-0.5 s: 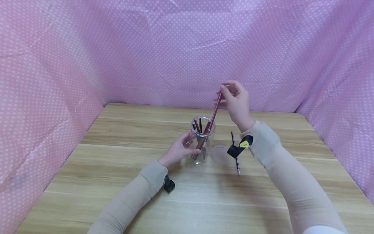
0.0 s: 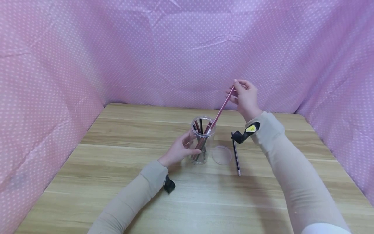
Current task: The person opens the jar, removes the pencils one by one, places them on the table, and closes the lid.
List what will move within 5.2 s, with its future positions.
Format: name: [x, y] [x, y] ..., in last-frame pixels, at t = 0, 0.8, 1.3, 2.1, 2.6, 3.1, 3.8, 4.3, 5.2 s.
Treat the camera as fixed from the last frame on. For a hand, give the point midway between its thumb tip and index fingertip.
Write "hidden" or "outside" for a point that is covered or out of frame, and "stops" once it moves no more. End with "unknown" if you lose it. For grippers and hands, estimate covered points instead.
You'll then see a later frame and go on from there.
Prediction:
red pencil: [221, 110] [248, 144] [250, 148] [244, 151] [242, 154] [244, 158] [245, 159] [242, 161] [242, 161]
right hand: [234, 79] [238, 108] [243, 120] [240, 131] [236, 134] [235, 136] [235, 136] [236, 130] [215, 126]

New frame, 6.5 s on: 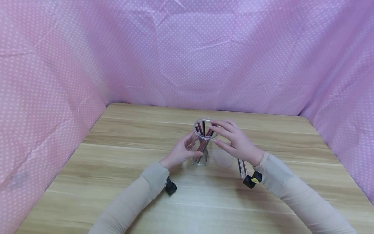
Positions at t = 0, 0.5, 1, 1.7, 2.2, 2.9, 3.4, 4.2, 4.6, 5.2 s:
red patterned pencil: hidden hidden hidden hidden hidden [205, 131] [209, 122] [219, 113] [226, 116] [236, 149]
right hand: [210, 134] [211, 132] [208, 130] [204, 127] [203, 127] [204, 113] [216, 93] [234, 88] [237, 94] [230, 120]

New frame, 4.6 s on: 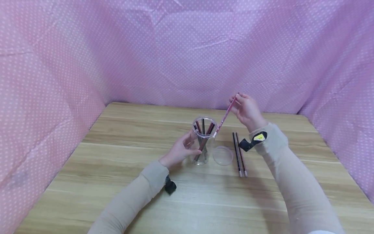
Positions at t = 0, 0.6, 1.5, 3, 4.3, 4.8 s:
red patterned pencil: [226, 116] [227, 147] [249, 158] [245, 154] [247, 161] [247, 161]
right hand: [236, 93] [229, 120] [246, 131] [240, 136] [240, 130] [231, 124]

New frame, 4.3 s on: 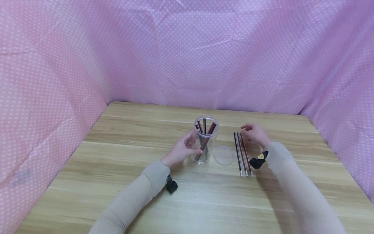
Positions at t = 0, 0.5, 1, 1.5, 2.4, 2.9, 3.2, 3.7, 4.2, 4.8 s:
right hand: [241, 130] [233, 124] [220, 123] [220, 126] [214, 129] [204, 136] [205, 138] [206, 140] [207, 137] [205, 133]

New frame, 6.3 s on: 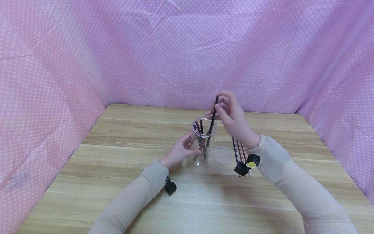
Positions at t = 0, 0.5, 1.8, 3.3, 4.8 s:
black pencil: [213, 121] [238, 121] [219, 133] [258, 158] [248, 154]
right hand: [215, 101] [239, 84] [243, 114] [252, 132] [243, 136]

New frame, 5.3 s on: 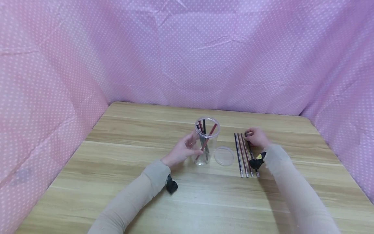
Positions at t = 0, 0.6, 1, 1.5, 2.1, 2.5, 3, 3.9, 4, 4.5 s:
right hand: [245, 137] [246, 136] [247, 132] [230, 128] [214, 118] [211, 122] [216, 126] [210, 132] [209, 134] [208, 137]

